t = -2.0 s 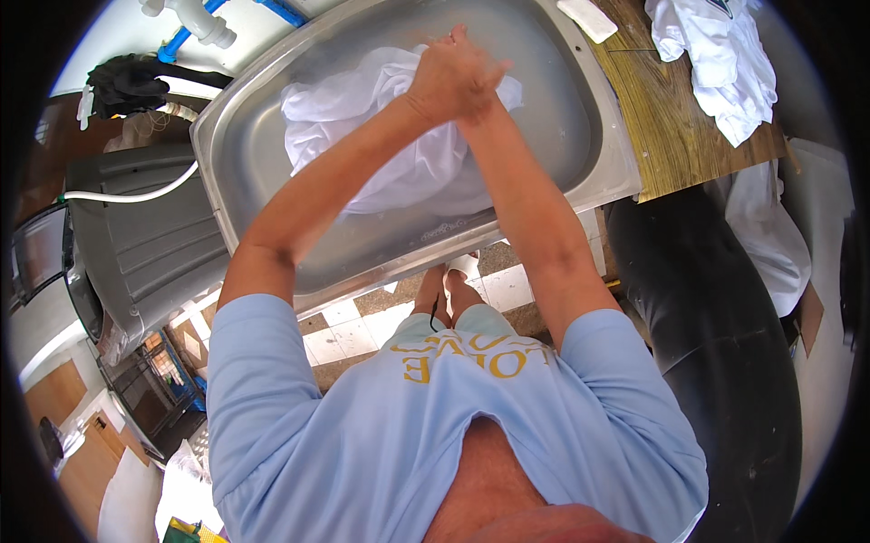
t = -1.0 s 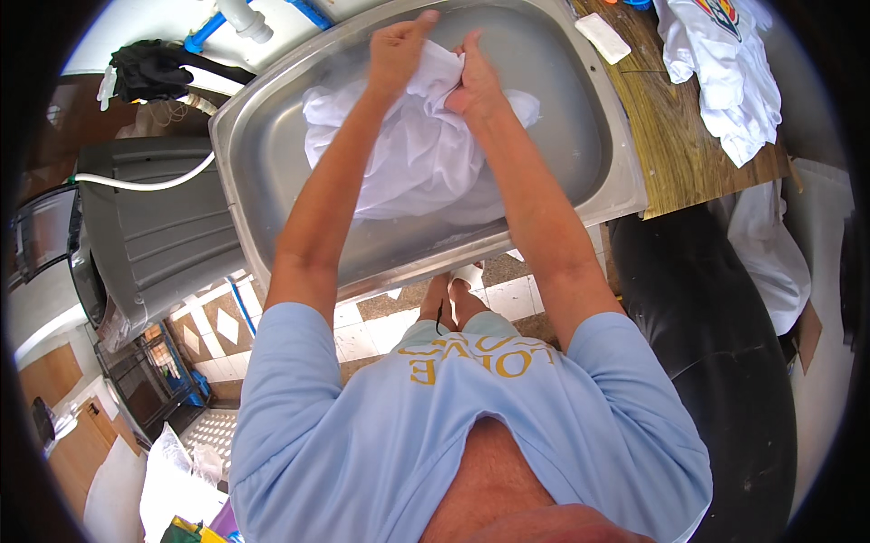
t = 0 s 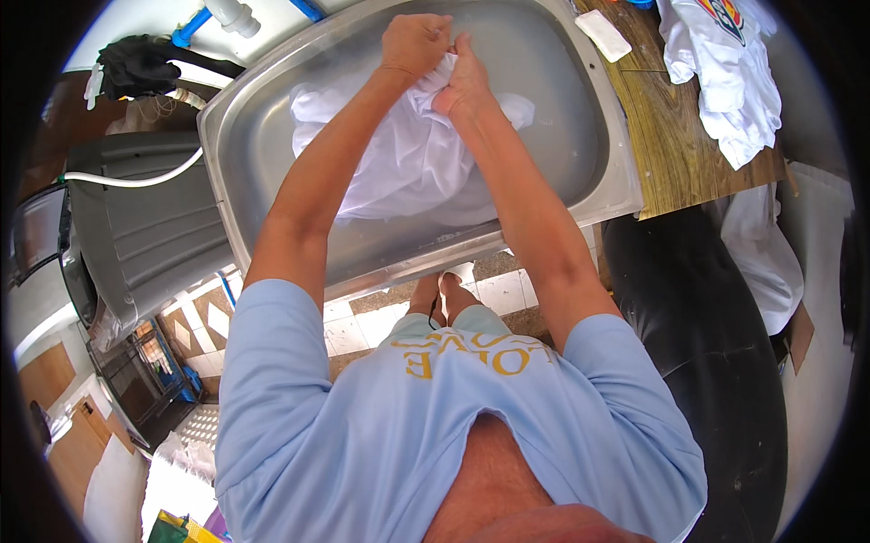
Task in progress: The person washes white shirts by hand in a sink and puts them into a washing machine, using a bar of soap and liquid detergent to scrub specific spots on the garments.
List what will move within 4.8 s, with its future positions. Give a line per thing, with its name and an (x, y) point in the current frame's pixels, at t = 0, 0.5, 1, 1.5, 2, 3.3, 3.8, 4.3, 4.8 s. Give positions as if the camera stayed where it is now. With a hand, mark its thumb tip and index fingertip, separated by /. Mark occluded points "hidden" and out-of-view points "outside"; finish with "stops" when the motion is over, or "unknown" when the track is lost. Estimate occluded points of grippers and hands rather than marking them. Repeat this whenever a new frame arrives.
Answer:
wet white T-shirt with red and yellow logo: (408, 143) (417, 132) (414, 127) (411, 133) (402, 130) (410, 129) (412, 124) (411, 137) (402, 128)
left hand: (455, 28)/(447, 35) (437, 42)/(417, 58) (429, 20)/(430, 34) (480, 22)/(471, 30) (492, 46)/(476, 50) (425, 17)/(396, 47) (432, 7)/(440, 24) (477, 29)/(464, 36) (505, 39)/(500, 54)
right hand: (467, 34)/(437, 40) (473, 33)/(465, 36) (473, 30)/(454, 29) (469, 30)/(452, 30) (488, 29)/(472, 42) (485, 19)/(469, 25) (476, 24)/(458, 28) (469, 25)/(449, 24) (485, 31)/(464, 32)

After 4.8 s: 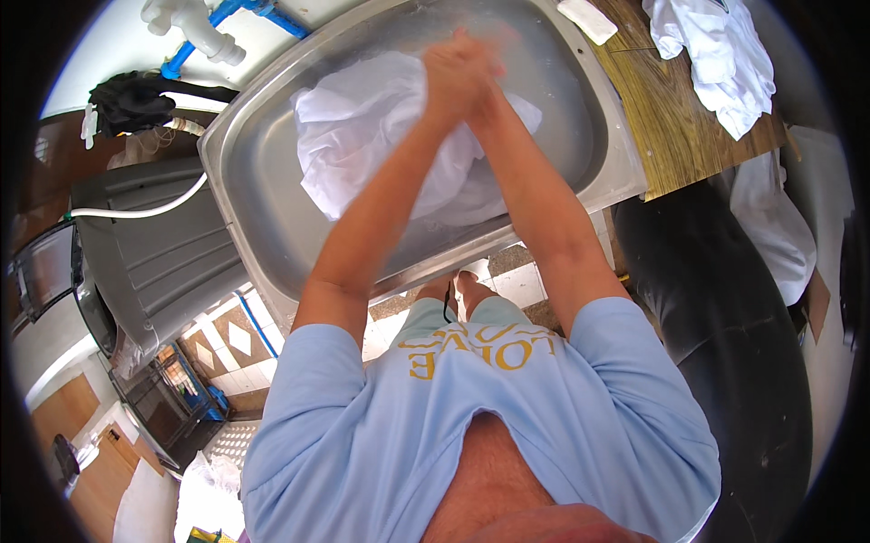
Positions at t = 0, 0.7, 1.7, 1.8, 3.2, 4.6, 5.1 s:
wet white T-shirt with red and yellow logo: (394, 138) (407, 135) (400, 146) (401, 146) (426, 136) (414, 145) (421, 141)
left hand: (481, 36)/(479, 51) (378, 27)/(375, 54) (343, 69)/(362, 80) (344, 69)/(362, 78) (436, 63)/(424, 73) (494, 43)/(469, 59) (445, 61)/(417, 76)
right hand: (461, 29)/(440, 33) (478, 4)/(456, 27) (463, 33)/(456, 33) (466, 31)/(457, 32) (492, 33)/(482, 39) (479, 37)/(461, 42) (491, 45)/(504, 52)

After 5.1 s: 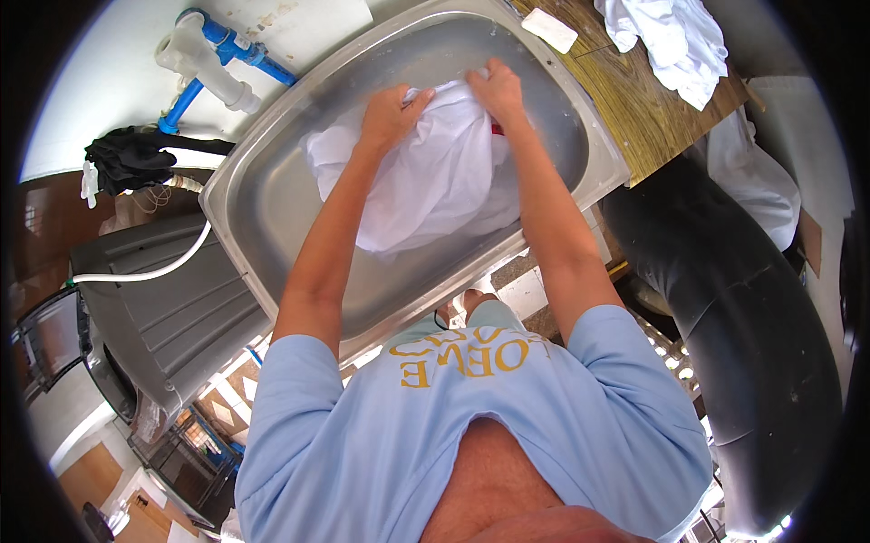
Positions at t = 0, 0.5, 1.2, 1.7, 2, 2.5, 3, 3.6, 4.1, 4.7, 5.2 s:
wet white T-shirt with red and yellow logo: (419, 168) (409, 160) (424, 152) (421, 151) (425, 158) (412, 175) (435, 157) (446, 162) (436, 143) (403, 152) (393, 154)
left hand: (433, 90)/(407, 107) (510, 84)/(493, 90) (401, 38)/(394, 76) (394, 40)/(400, 71) (424, 68)/(405, 84) (460, 61)/(444, 76) (450, 170)/(434, 162) (381, 181)/(373, 165) (415, 182)/(406, 165) (409, 132)/(413, 129) (286, 206)/(289, 189)
right hand: (471, 69)/(482, 74) (473, 68)/(455, 61) (492, 33)/(474, 49) (509, 30)/(481, 43) (488, 34)/(485, 55) (454, 55)/(431, 61) (523, 170)/(521, 141) (532, 112)/(534, 112) (519, 67)/(502, 71) (468, 94)/(415, 76) (481, 119)/(466, 85)

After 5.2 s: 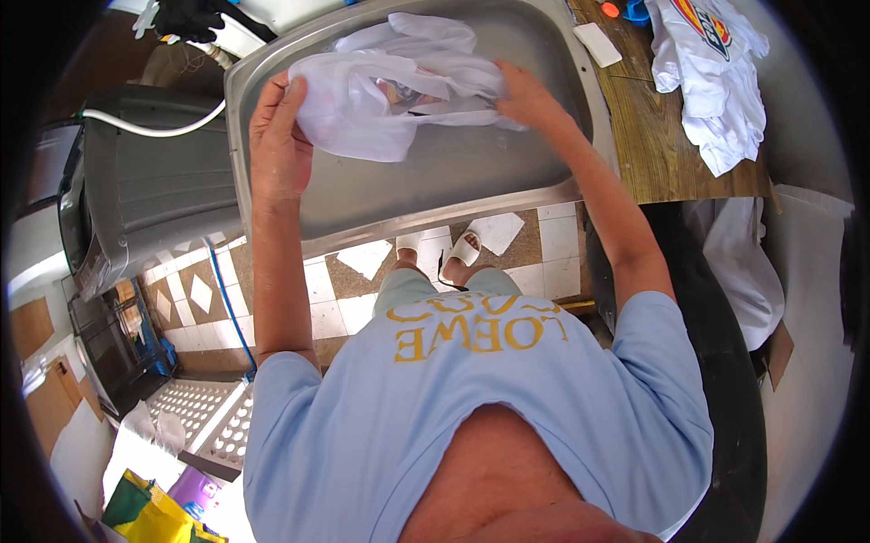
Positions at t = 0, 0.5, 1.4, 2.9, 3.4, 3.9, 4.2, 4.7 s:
wet white T-shirt with red and yellow logo: (405, 88) (380, 97) (366, 132) (392, 89) (411, 80) (426, 74) (432, 118) (432, 123)
left hand: (294, 85)/(302, 74) (235, 110)/(240, 94) (356, 81)/(361, 47) (186, 39)/(211, 23) unknown
right hand: (500, 97)/(499, 63) (540, 56)/(530, 54) (359, 111)/(360, 70) unknown

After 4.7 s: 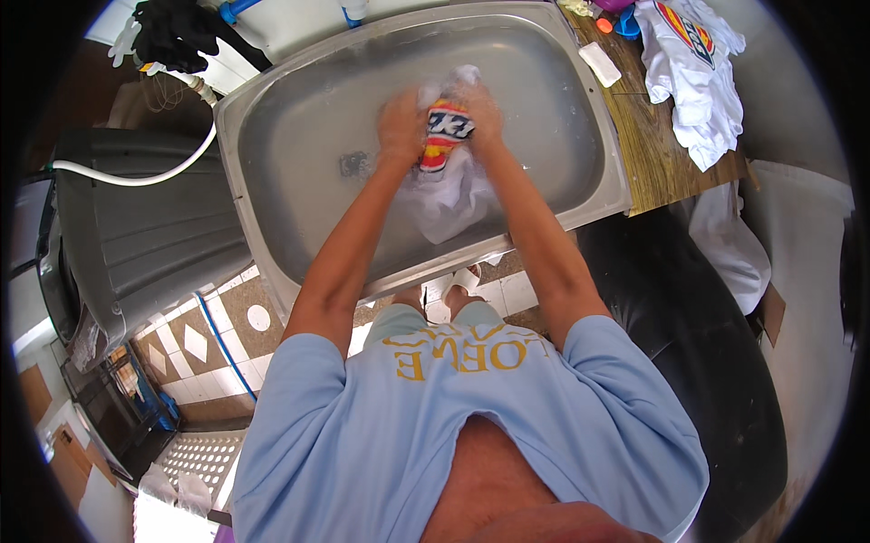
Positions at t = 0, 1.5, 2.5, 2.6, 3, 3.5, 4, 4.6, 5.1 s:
wet white T-shirt with red and yellow logo: (446, 149) (453, 116) (498, 99) (505, 103) (497, 108) (466, 139) (451, 151) (450, 159) (477, 129)
left hand: (435, 114)/(427, 93) (412, 107)/(394, 79) (502, 95)/(484, 94) (493, 101)/(481, 98) (489, 114)/(495, 85) (497, 68)/(475, 53) (519, 57)/(510, 59) (452, 84)/(456, 71) (494, 45)/(475, 10)
right hand: (454, 99)/(452, 84) (488, 96)/(466, 88) (472, 87)/(452, 81) (468, 96)/(452, 92) (533, 132)/(530, 148) (522, 86)/(528, 92) (508, 66)/(494, 63) (496, 86)/(499, 78) (481, 36)/(475, 36)

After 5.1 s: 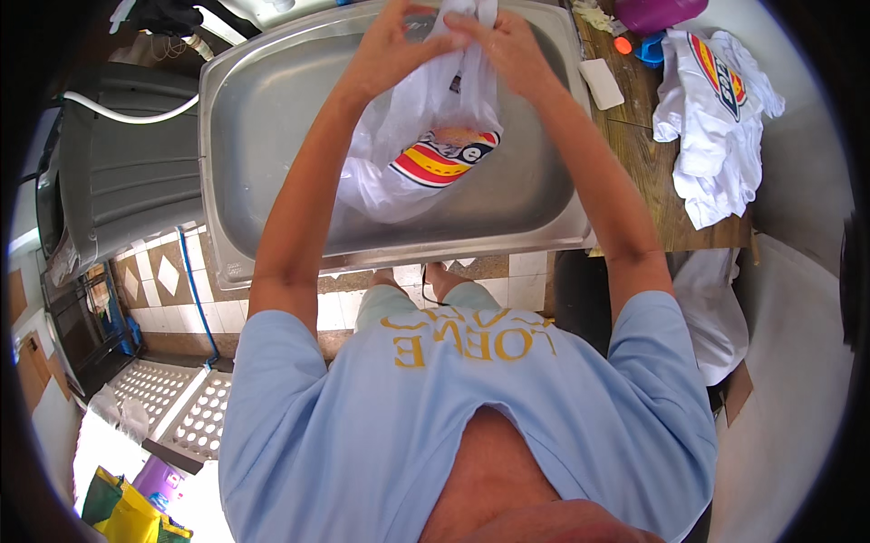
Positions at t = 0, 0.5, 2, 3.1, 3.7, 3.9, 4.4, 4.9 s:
wet white T-shirt with red and yellow logo: (421, 129) (465, 80) (432, 124) (375, 112) (350, 102) (369, 111) (352, 121) (356, 126)
left hand: (452, 39)/outside (442, 104)/(431, 75) (374, 89)/(401, 87) (359, 95)/(356, 77) (303, 82)/(294, 75) (344, 102)/(331, 86) (430, 170)/(436, 165) (427, 173)/(434, 168)

